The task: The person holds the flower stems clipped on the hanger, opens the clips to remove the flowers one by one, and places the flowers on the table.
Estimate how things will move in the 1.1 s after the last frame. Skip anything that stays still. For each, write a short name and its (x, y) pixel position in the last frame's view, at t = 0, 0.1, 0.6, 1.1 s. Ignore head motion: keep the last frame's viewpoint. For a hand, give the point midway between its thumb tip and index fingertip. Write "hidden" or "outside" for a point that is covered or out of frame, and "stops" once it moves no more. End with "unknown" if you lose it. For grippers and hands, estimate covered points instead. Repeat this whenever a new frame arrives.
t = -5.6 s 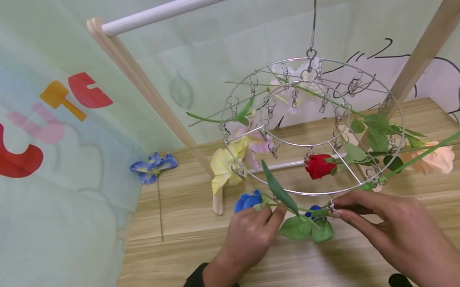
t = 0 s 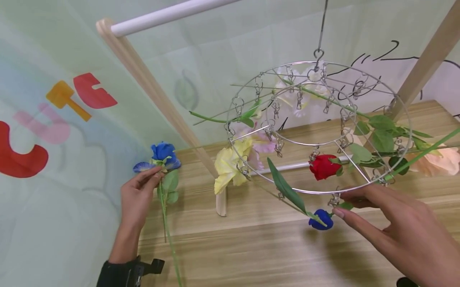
blue rose with long stem: (163, 153) (165, 154) (175, 153) (177, 155)
left hand: (154, 170) (156, 170) (166, 167) (171, 169)

